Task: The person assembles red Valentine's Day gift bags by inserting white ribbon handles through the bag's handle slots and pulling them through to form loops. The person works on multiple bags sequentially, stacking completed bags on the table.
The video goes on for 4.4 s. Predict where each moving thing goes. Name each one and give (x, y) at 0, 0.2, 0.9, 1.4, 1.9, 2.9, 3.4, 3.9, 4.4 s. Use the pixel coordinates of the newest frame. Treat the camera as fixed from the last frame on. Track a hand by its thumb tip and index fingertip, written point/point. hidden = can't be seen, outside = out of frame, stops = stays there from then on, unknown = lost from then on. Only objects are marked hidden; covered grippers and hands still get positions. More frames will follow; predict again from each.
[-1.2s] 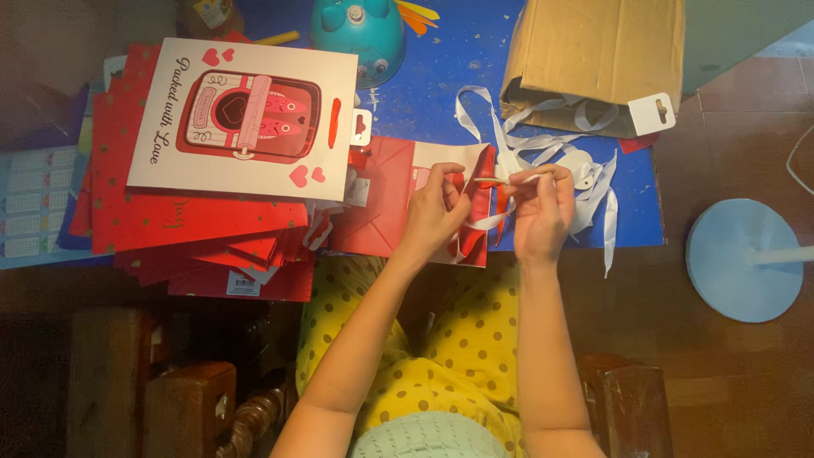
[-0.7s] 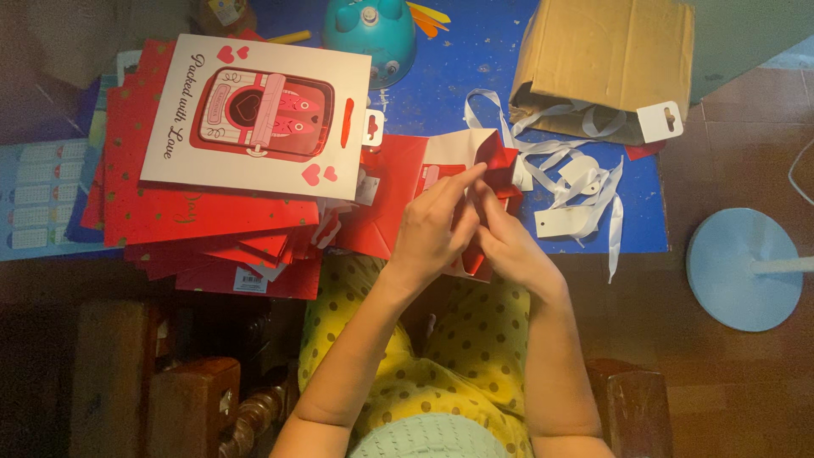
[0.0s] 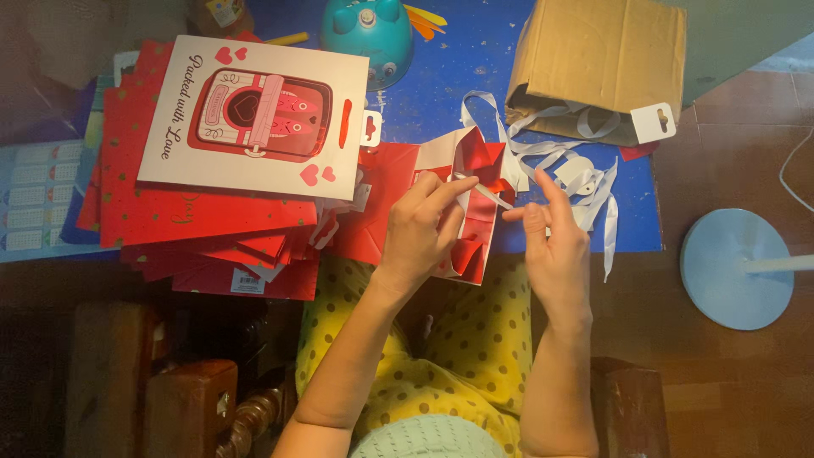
red and white Valentine gift bag: (417, 207) (422, 210) (425, 205) (440, 220) (452, 151) (250, 177) (228, 179) (218, 185) (198, 175)
white ribbon handle: (490, 195) (492, 180) (467, 194) (503, 196) (545, 197) (321, 148) (285, 132) (272, 132) (275, 143)
"Packed with Love" gift bag: (254, 117) (254, 117) (254, 117) (254, 117) (254, 117) (230, 161) hidden hidden hidden
left hand: (457, 204)/(472, 179) (461, 205)/(475, 177) (461, 205)/(466, 171) (501, 232)/(509, 199) (507, 230)/(527, 200) (333, 243)/(281, 150) (336, 224)/(263, 147) (290, 197)/(274, 143) (247, 224)/(273, 171)
right hand: (530, 204)/(540, 173) (522, 203)/(529, 163) (483, 226)/(471, 212) (508, 222)/(530, 176) (548, 205)/(588, 153) (326, 106)/(317, 58) (377, 147)/(378, 115) (356, 192)/(371, 156) (292, 256)/(326, 212)

